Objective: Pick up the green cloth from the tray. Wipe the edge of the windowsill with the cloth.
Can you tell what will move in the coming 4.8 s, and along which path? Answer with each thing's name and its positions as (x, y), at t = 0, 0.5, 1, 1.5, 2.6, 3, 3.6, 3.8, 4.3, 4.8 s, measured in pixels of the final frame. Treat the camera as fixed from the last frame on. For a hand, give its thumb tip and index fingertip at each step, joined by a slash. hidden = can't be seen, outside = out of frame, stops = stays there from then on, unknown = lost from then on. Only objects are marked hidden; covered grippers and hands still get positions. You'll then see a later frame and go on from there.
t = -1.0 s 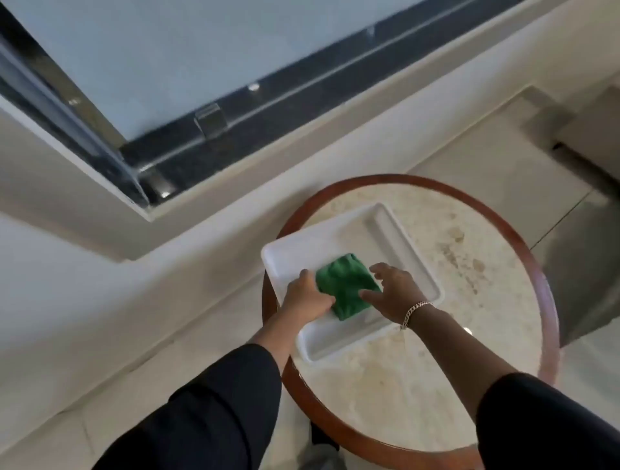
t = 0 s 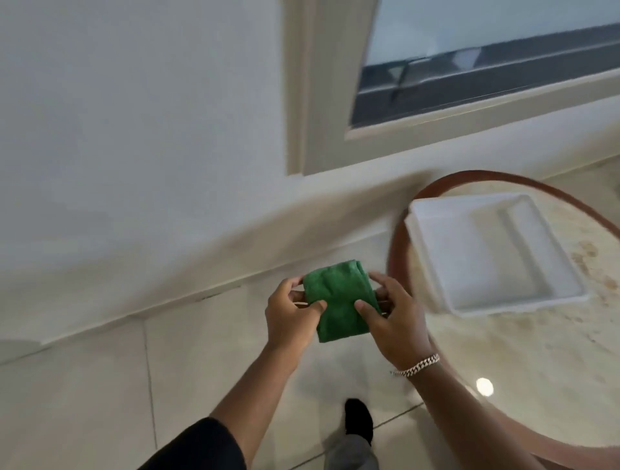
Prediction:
green cloth: (341, 300) (227, 341) (224, 315) (250, 298) (249, 297) (223, 304) (221, 304) (221, 307) (237, 299) (217, 304)
left hand: (324, 303)/(310, 279) (218, 344)/(210, 330) (197, 333)/(184, 319) (196, 331)/(180, 314) (187, 336)/(169, 321) (181, 340)/(163, 324) stops
right hand: (356, 305)/(365, 277) (236, 341)/(236, 325) (229, 311)/(231, 302) (237, 303)/(243, 292) (241, 305)/(244, 292) (218, 313)/(218, 302) (219, 311)/(217, 301) (211, 315)/(215, 304) (232, 308)/(234, 297) (216, 315)/(212, 303)

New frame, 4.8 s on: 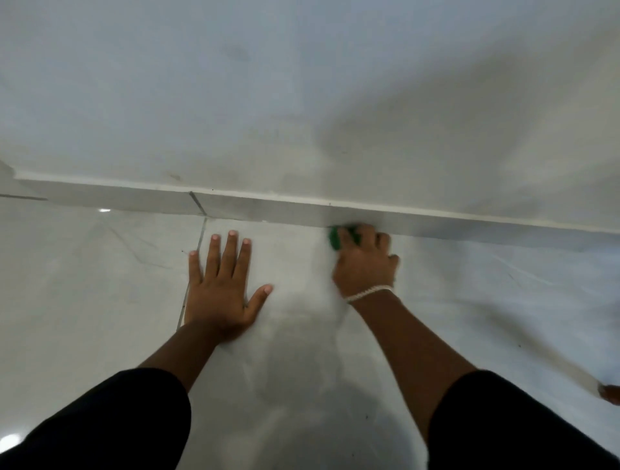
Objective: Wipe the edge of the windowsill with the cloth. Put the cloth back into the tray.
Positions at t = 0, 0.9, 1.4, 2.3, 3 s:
green cloth: (356, 247) (385, 251) (376, 250) hidden hidden
right hand: (347, 265)/(345, 241) (370, 260)/(380, 238) (369, 261)/(363, 236) unknown

